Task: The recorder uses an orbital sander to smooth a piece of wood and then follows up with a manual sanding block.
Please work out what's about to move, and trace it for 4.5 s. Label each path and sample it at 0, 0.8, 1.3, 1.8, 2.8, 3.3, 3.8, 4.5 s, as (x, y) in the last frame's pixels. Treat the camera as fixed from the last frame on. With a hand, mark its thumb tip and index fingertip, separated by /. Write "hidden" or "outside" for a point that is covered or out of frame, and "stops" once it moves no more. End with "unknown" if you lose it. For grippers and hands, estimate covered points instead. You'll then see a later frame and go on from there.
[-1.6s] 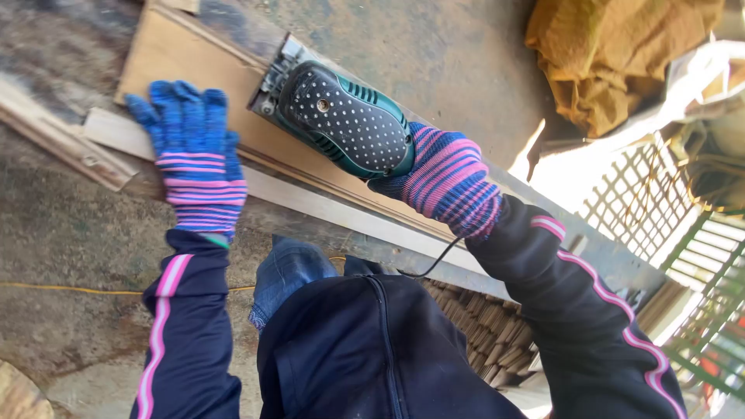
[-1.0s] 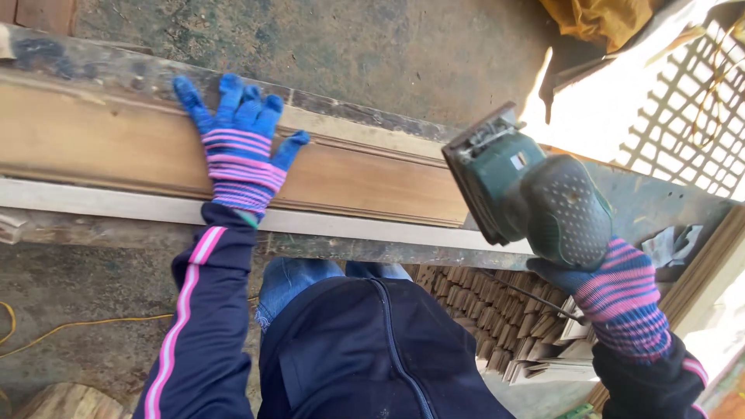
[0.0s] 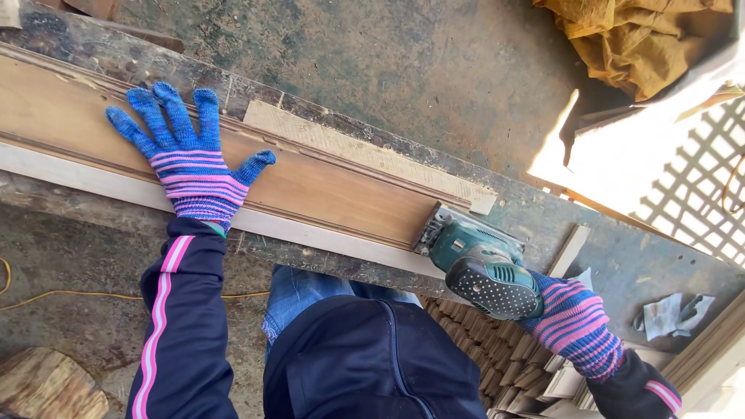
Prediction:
green orbital sander: (477, 258) (472, 252) (466, 248) (458, 247) (429, 237) (406, 231) (386, 228) (352, 216)
left hand: (277, 158)/(208, 87) (279, 156)/(213, 83) (281, 158)/(212, 85) (282, 157)/(212, 85) (275, 158)/(209, 89) (272, 161)/(206, 92) (249, 146)/(210, 97) (247, 147)/(207, 99)
right hand: (508, 309)/(508, 273) (505, 299)/(508, 269) (505, 296)/(499, 263) (494, 296)/(486, 255) (460, 284)/(459, 248) (435, 277)/(437, 242) (415, 275)/(416, 239) (376, 265)/(389, 237)

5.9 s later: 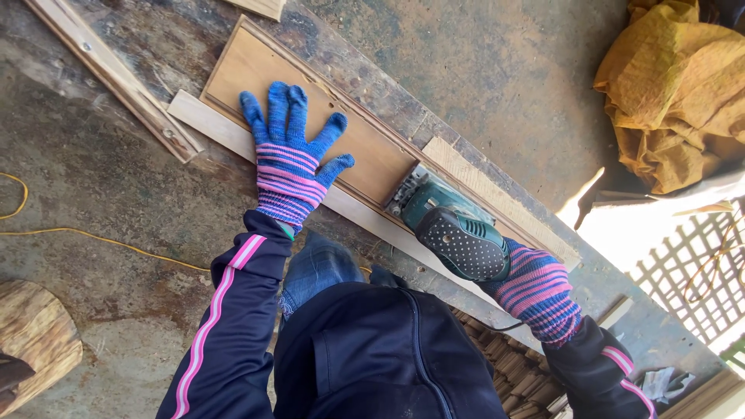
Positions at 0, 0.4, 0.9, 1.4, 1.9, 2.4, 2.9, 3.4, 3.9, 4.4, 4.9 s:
green orbital sander: (448, 223) (439, 214) (407, 197) (397, 180) (386, 170) (368, 152) (364, 147) (353, 139) (340, 140) (299, 126) (281, 108)
left hand: (347, 163)/(331, 111) (319, 152)/(322, 114) (312, 147)/(318, 114) (300, 141)/(309, 114) (296, 143)/(306, 116) (293, 142)/(304, 120) (306, 171)/(306, 157) (456, 225)/(465, 213) (425, 197)/(431, 179) (421, 196)/(425, 171) (444, 203)/(451, 164)
right hand: (475, 274)/(484, 250) (461, 267)/(473, 241) (422, 248)/(436, 227) (415, 234)/(433, 222) (412, 223)/(431, 208) (393, 204)/(413, 187) (390, 199)/(404, 176) (376, 195)/(390, 171) (371, 196)/(392, 170) (325, 186)/(331, 154) (303, 170)/(317, 140)

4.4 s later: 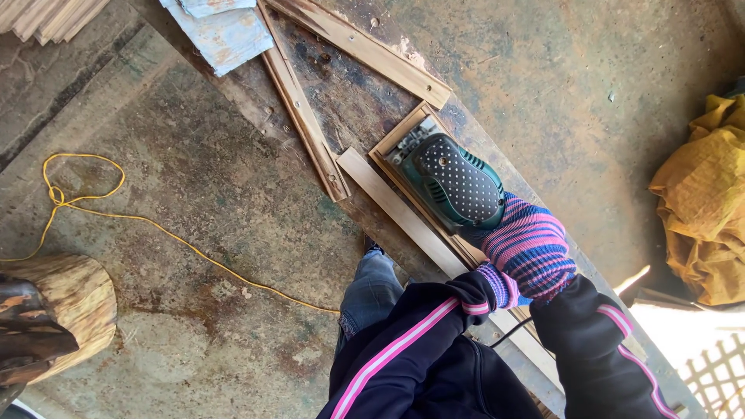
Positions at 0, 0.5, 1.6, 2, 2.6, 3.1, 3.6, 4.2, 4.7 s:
green orbital sander: (448, 175) (440, 158) (663, 384) (608, 401) (575, 372) (558, 372) (534, 365) (532, 349) (568, 335)
left hand: (486, 252)/(495, 231) (515, 263)/(529, 231) (531, 246)/(551, 193) (511, 198)/(514, 150) (528, 205)/(526, 154) (516, 205)/(518, 157) (517, 199)/(530, 149) (516, 201)/(529, 148) (514, 204)/(521, 149)
right hand: (462, 228)/(465, 203) (449, 211)/(458, 189) (589, 332)/(595, 304) outside/(617, 398) outside/(606, 398) (589, 410)/(587, 380) (564, 390)/(563, 366) (549, 370)/(550, 348) (579, 372)/(581, 341)

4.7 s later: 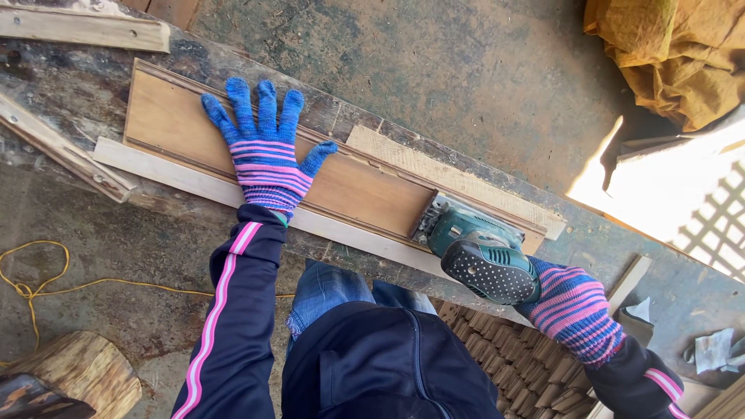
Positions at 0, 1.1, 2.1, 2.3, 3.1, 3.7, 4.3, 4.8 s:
green orbital sander: (477, 248) (399, 226) (460, 232) (521, 268) (534, 279) (530, 274) (527, 268) (513, 255)
left hand: (334, 148)/(295, 89) (306, 146)/(279, 100) (293, 134)/(254, 84) (291, 134)/(250, 83) (298, 132)/(250, 80) (305, 128)/(256, 79) stops
right hand: (495, 283)/(495, 247) (428, 273)/(438, 246) (477, 288)/(515, 275) (534, 329)/(547, 289) (572, 331)/(571, 295) (575, 323)/(567, 287) (556, 307)/(554, 273) (543, 268)/(543, 245)

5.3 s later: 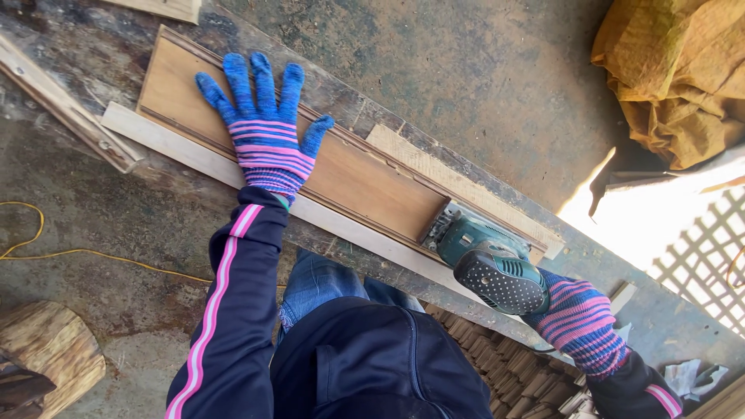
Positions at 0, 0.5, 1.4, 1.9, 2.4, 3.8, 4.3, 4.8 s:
green orbital sander: (485, 257) (450, 240) (390, 209) (362, 199) (327, 183) (473, 258) (550, 306) (549, 299)
left hand: (333, 118)/(294, 62) (325, 123)/(284, 64) (274, 121)/(256, 64) (215, 111)/(180, 59) (219, 114)/(195, 75) (224, 114)/(185, 75) (347, 135)/(297, 65) (355, 139)/(307, 70)
right hand: (506, 300)/(513, 270) (475, 287)/(488, 262) (413, 260)/(429, 230) (384, 253)/(401, 224) (348, 235)/(365, 199) (463, 313)/(480, 274) (565, 361)/(579, 332) (572, 350)/(579, 316)

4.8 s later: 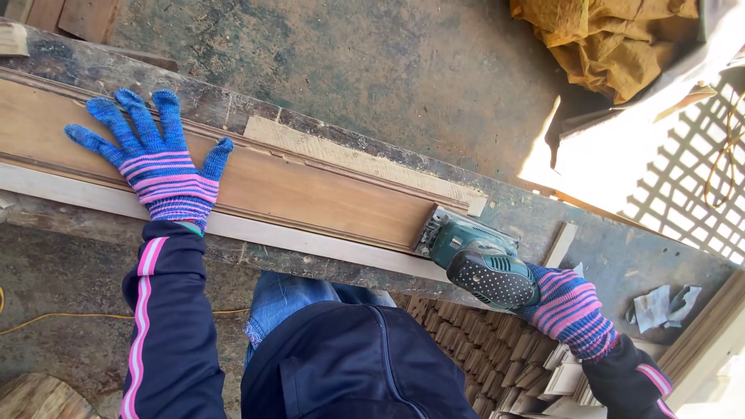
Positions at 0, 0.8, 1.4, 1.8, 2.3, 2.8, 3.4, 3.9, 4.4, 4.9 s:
green orbital sander: (477, 257) (465, 251) (450, 244) (431, 242) (411, 234) (385, 226) (352, 217) (317, 213) (351, 236) (600, 366)
left hand: (234, 145)/(165, 89) (237, 147)/(167, 91) (235, 146)/(162, 92) (236, 150)/(163, 94) (236, 148)/(159, 94) (230, 155)/(147, 102) (223, 159)/(153, 108) (215, 154)/(178, 111) (213, 165)/(178, 117) (344, 216)/(328, 168)
right hand: (504, 302)/(508, 268) (498, 291)/(502, 260) (476, 286)/(479, 251) (456, 287)/(458, 245) (448, 282)/(445, 248) (394, 248)/(389, 218) (367, 244)/(362, 216) (341, 259)/(338, 230) (368, 301)/(394, 263) (556, 409)/(563, 387)

